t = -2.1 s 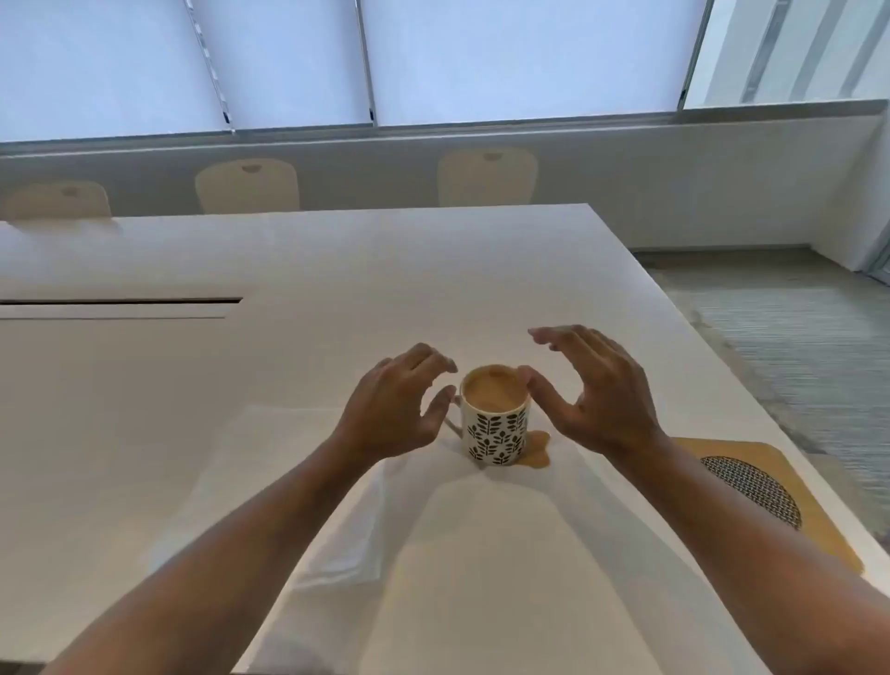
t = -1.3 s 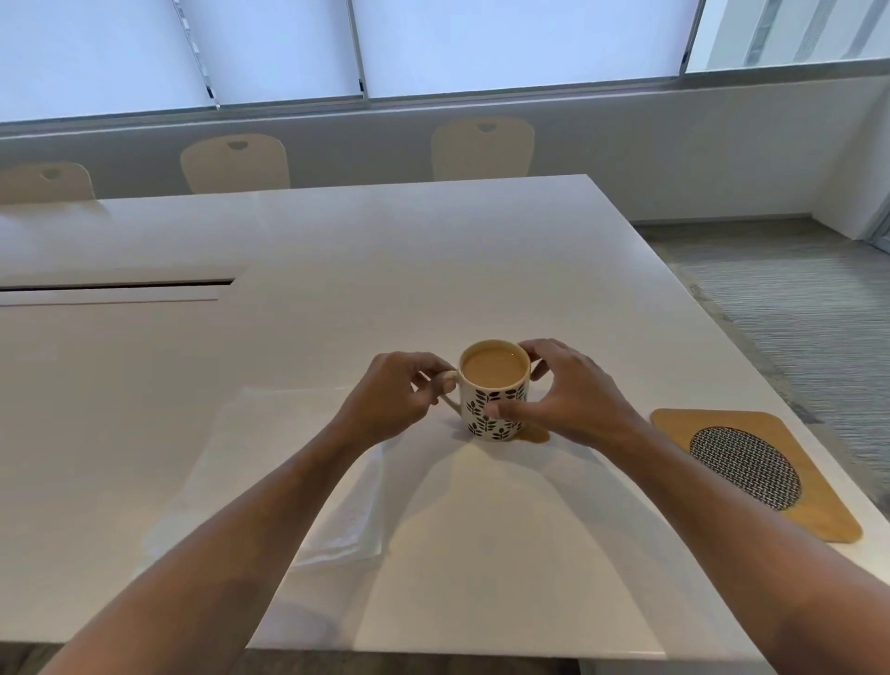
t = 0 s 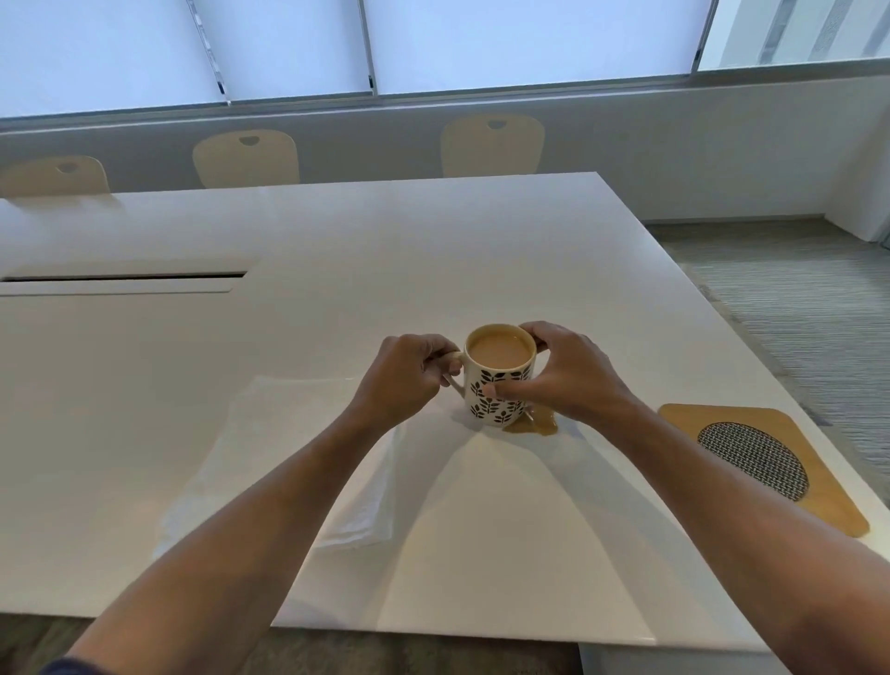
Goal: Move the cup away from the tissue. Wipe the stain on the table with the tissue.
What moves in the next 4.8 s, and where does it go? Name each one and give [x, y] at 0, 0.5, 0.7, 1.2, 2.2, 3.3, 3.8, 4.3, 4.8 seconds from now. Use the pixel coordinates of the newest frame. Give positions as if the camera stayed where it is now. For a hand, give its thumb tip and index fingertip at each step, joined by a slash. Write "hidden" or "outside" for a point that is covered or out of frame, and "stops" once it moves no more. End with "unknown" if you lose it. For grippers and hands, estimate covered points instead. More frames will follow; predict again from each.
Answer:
leaf-patterned mug: [499, 376] [486, 340] [480, 328] [464, 312] [453, 312] stops
white tissue sheet: [268, 448] [268, 448] [268, 448] [268, 448] [268, 448] [268, 448] [268, 448] [275, 471] [283, 460]
left hand: [445, 358]/[458, 365] [430, 330]/[445, 336] [429, 316]/[440, 321] [414, 307]/[427, 311] [404, 313]/[418, 318] [362, 346]/[355, 323] [286, 396]/[271, 389] [259, 392]/[243, 372] [248, 376]/[257, 375]
right hand: [487, 386]/[506, 343] [475, 350]/[491, 314] [470, 336]/[485, 300] [455, 321]/[470, 288] [447, 321]/[459, 296] [417, 331]/[422, 333] [364, 389]/[385, 356] [395, 373]/[388, 364] [391, 362]/[391, 360]

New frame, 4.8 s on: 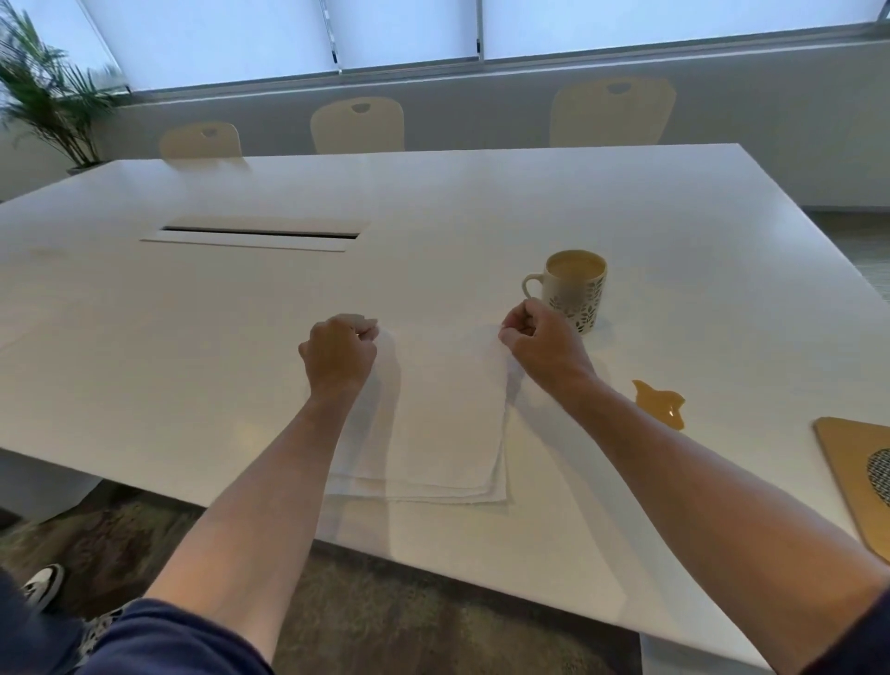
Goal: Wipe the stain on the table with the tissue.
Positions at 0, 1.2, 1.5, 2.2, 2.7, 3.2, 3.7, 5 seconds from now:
white tissue sheet: [421, 411] [466, 382] [533, 371] [654, 398] [658, 402] [652, 423] [659, 424] [659, 437]
left hand: [368, 330]/[375, 330] [429, 343]/[427, 352] [473, 326]/[467, 332] [584, 355]/[587, 331] [592, 366]/[589, 339] [608, 392]/[585, 346] [649, 454]/[607, 355] [610, 419]/[630, 397]
right hand: [507, 332]/[507, 330] [517, 295]/[524, 296] [562, 272]/[570, 285] [727, 311]/[731, 303] [743, 332]/[746, 314] [713, 372]/[736, 329] [658, 430]/[699, 356] [682, 396]/[656, 376]

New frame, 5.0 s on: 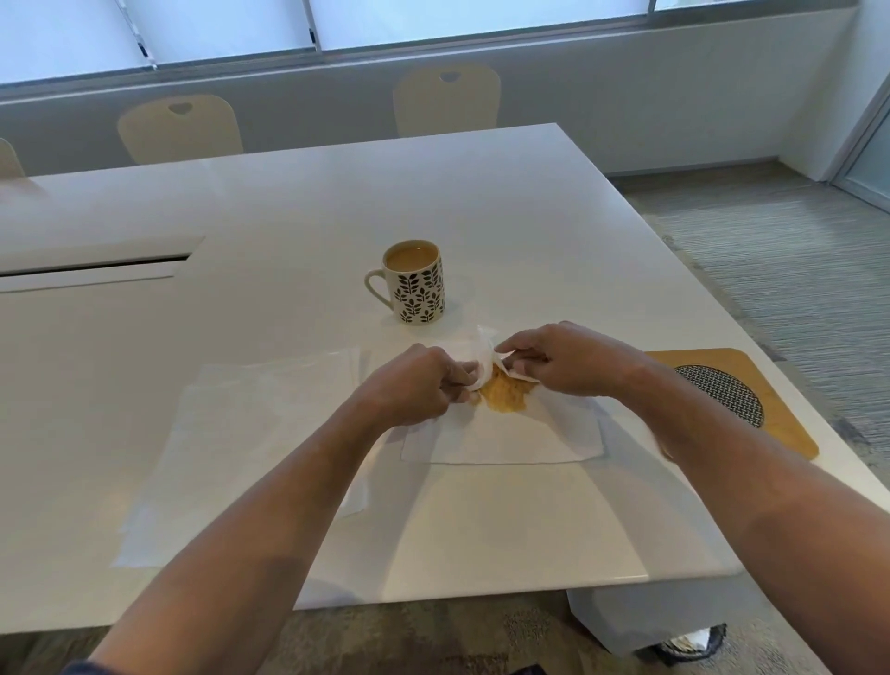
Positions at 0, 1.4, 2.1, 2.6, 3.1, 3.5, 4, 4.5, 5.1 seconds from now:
white tissue sheet: [506, 404] [509, 421] [526, 416] [517, 427] [515, 389] [526, 393] [532, 408] [507, 371] [530, 397]
left hand: [462, 398]/[478, 373] [459, 425]/[430, 413] [489, 404]/[473, 387] [463, 399]/[447, 389] [466, 390]/[444, 388] [460, 389]/[438, 391] [495, 395]/[487, 374] [478, 385]/[446, 369] [463, 396]/[439, 348]
right hand: [517, 362]/[496, 349] [498, 378]/[482, 381] [490, 371]/[483, 371] [464, 400]/[470, 380] [500, 355]/[486, 361] [508, 363]/[485, 372] [511, 388]/[492, 399] [495, 342]/[478, 357] [505, 372]/[484, 379]

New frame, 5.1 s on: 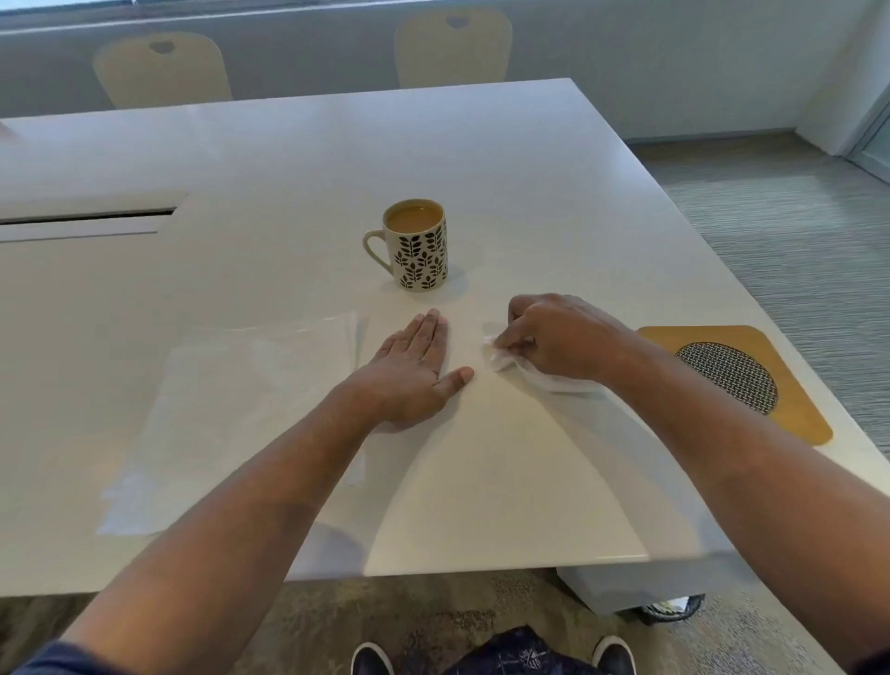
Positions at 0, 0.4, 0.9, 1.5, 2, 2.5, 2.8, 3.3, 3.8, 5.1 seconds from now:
white tissue sheet: [535, 370] [540, 385] [565, 329] [568, 419] [566, 339] [561, 344] [559, 347] [557, 361] [558, 354] [530, 349]
right hand: [511, 343]/[488, 350] [503, 362]/[484, 365] [554, 305]/[539, 300] [525, 395]/[510, 397] [532, 295]/[526, 290] [544, 306]/[550, 317] [520, 318]/[511, 300] [529, 343]/[513, 342] [594, 404]/[582, 360] [520, 342]/[549, 341]

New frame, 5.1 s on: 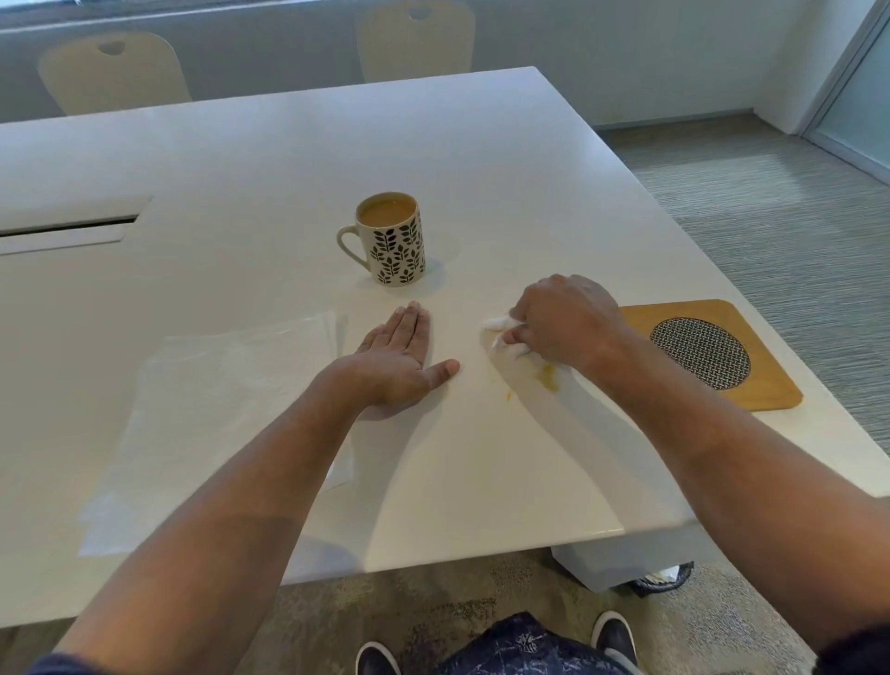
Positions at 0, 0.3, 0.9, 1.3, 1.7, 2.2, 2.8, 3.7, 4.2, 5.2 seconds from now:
white tissue sheet: [512, 335] [494, 361] [539, 370] [476, 325] [538, 305] [512, 400] [492, 320] [524, 291] [510, 291] [545, 340]
right hand: [501, 330]/[530, 327] [510, 344]/[498, 353] [542, 358]/[514, 361] [478, 304]/[446, 305] [548, 296]/[520, 300] [521, 388]/[486, 396] [504, 317]/[475, 313] [524, 291]/[509, 293] [519, 292]/[491, 295] [543, 341]/[519, 345]

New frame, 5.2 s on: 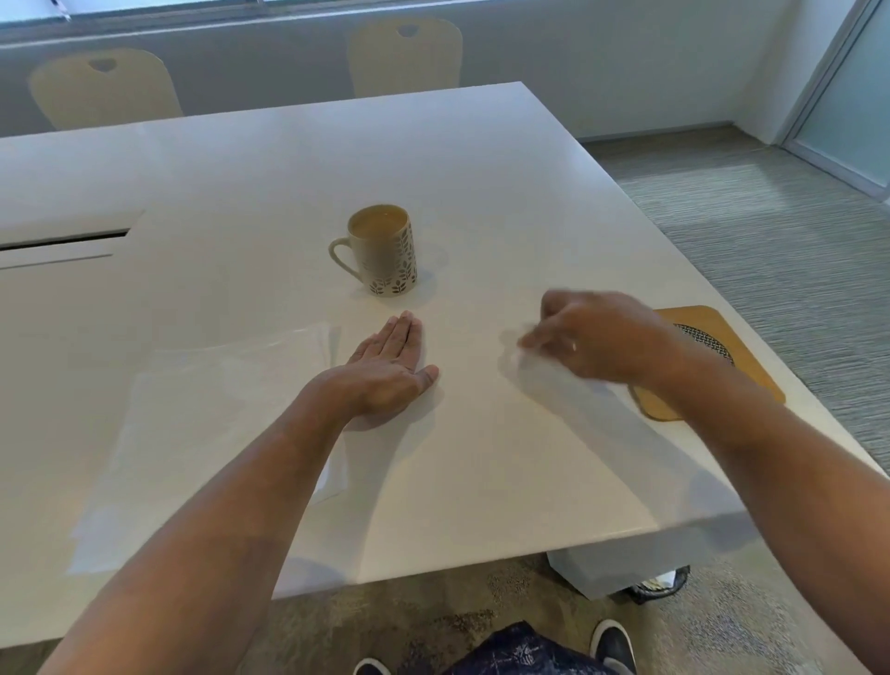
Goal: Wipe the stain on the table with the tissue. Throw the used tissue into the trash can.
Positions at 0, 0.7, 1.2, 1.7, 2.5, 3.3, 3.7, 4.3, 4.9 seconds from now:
white tissue sheet: [535, 348] [496, 382] [546, 336] [534, 365] [512, 417] [495, 341] [476, 382] [539, 384] [806, 327]
left hand: [432, 365]/[415, 320] [431, 365]/[414, 320] [433, 366]/[414, 321] [431, 365]/[414, 321] [433, 367]/[415, 319] [423, 353]/[407, 308] [419, 352]/[406, 309] [443, 351]/[446, 304] [781, 330]/[794, 326]
right hand: [533, 349]/[510, 354] [508, 374]/[483, 379] [559, 331]/[534, 332] [545, 278]/[537, 282] [530, 421]/[504, 432] [514, 339]/[495, 340] [488, 374]/[463, 376] [547, 390]/[539, 360] [786, 339]/[811, 296]

